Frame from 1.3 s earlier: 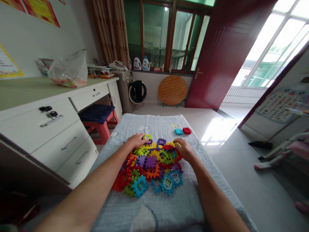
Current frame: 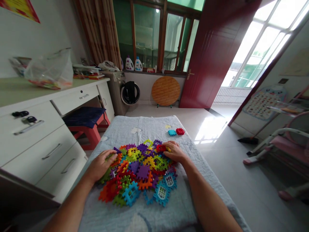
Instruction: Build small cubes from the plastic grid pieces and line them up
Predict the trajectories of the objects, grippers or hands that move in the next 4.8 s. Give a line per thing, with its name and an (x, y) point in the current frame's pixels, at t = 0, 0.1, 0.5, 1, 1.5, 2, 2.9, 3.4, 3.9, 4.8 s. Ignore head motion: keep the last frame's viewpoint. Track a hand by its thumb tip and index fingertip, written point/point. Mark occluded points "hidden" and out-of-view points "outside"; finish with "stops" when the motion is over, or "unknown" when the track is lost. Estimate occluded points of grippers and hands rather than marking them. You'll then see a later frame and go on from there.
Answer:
red grid piece: (161, 148) (161, 149) (175, 140) (179, 148) (183, 145) (183, 145) (184, 145) hidden hidden (184, 147)
red grid piece: hidden hidden (175, 160) (175, 160) (175, 160) (175, 160) (175, 159) (179, 151) (178, 152) (184, 145)
lime green grid piece: hidden hidden (176, 152) (176, 152) (176, 152) (176, 150) (166, 152) (166, 152) (166, 152) hidden
right hand: (165, 153)/(161, 148) (165, 153)/(162, 149) (179, 138)/(176, 141) (182, 145)/(181, 142) (181, 148)/(182, 141) (179, 153)/(175, 150) (177, 159)/(175, 154) (182, 150)/(182, 149) (178, 156)/(180, 151) (184, 150)/(184, 144)

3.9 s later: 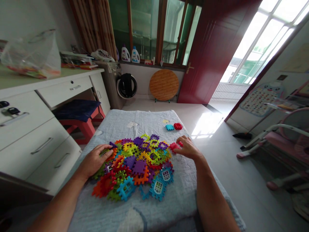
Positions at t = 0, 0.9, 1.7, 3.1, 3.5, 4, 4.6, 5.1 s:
red grid piece: hidden (182, 141) (182, 140) (177, 124) stops
red grid piece: (175, 147) (181, 140) (181, 139) (177, 123) stops
lime green grid piece: (163, 146) hidden hidden hidden hidden (165, 134) (166, 136) (167, 137)
right hand: (175, 151)/(177, 145) (181, 145)/(181, 139) (182, 143)/(183, 136) (174, 126)/(182, 120) (159, 141)/(159, 135) (165, 138)/(167, 133) (157, 137)/(156, 137) (146, 138)/(145, 135)

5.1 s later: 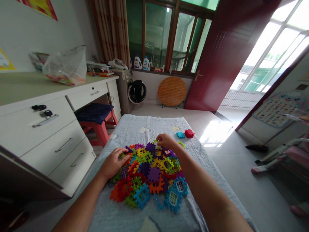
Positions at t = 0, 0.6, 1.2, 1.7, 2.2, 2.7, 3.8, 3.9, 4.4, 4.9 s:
lime green grid piece: (182, 145) (182, 145) (182, 145) (180, 145) (173, 137) (171, 139) (173, 136) (173, 136) (171, 136) hidden
lime green grid piece: (156, 142) (171, 143) (183, 142) (180, 144) (172, 136) (171, 138) (173, 134) (173, 134) (171, 134) hidden
right hand: (159, 144)/(157, 141) (170, 145)/(170, 141) (182, 146)/(184, 142) (179, 149)/(181, 142) (171, 140)/(175, 134) (176, 142)/(169, 134) (174, 132)/(171, 126) (174, 131)/(171, 126) (173, 141)/(169, 133) (166, 144)/(165, 141)

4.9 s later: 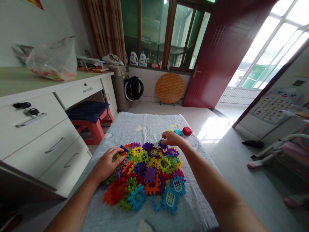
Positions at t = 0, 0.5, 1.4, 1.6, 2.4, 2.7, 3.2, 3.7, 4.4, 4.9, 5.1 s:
purple grid piece: (163, 143) (169, 137) (185, 149) (185, 149) (185, 149) (185, 149) (185, 149) (185, 149) (183, 147) stops
purple grid piece: (173, 152) (173, 152) (168, 152) (167, 152) (180, 146) stops
purple frame piece: (165, 151) (165, 151) (165, 151) (165, 151) (165, 151) (165, 151) (174, 143) (181, 140) (181, 144) stops
right hand: (163, 142)/(162, 139) (171, 135)/(169, 134) (165, 151)/(163, 146) (167, 149)/(165, 146) (183, 144)/(181, 142) (180, 152)/(177, 148) (180, 145)/(177, 144) (185, 141)/(184, 139) (180, 145)/(185, 144) (178, 148)/(181, 141) (182, 144)/(182, 139)

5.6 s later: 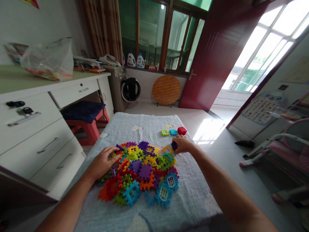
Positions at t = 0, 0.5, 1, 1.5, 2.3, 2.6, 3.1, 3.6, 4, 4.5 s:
purple grid piece: (174, 146) (176, 147) (176, 147) (175, 146) (175, 144) (160, 132) (157, 134) stops
purple grid piece: (174, 146) (176, 146) (176, 146) (175, 146) (175, 143) (160, 131) (157, 134) stops
purple frame piece: (174, 145) (176, 145) (176, 145) (175, 145) (175, 143) (160, 130) (157, 133) stops
right hand: (176, 152)/(173, 144) (177, 151)/(174, 143) (175, 153)/(173, 144) (175, 153)/(172, 143) (175, 149)/(175, 144) (160, 137)/(159, 129) (158, 131)/(157, 125) (157, 137)/(155, 131) (156, 137)/(154, 127) (171, 156)/(167, 149)

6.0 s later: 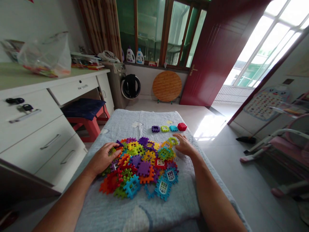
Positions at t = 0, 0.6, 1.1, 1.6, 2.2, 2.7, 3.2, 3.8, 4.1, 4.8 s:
lime green frame piece: (173, 141) (173, 143) (174, 142) (174, 142) (174, 142) (174, 142) (175, 140) (175, 141) (175, 141) (164, 127)
lime green window piece: hidden hidden hidden hidden (154, 135) (174, 140) (175, 138) (176, 139) (176, 140) (165, 127)
right hand: (178, 146)/(172, 136) (169, 147)/(168, 144) (161, 156)/(159, 150) (144, 150)/(139, 146) (157, 133)/(158, 132) (177, 138)/(175, 138) (174, 143)/(174, 136) (175, 145)/(175, 138) (175, 145)/(175, 139) (166, 131)/(164, 124)

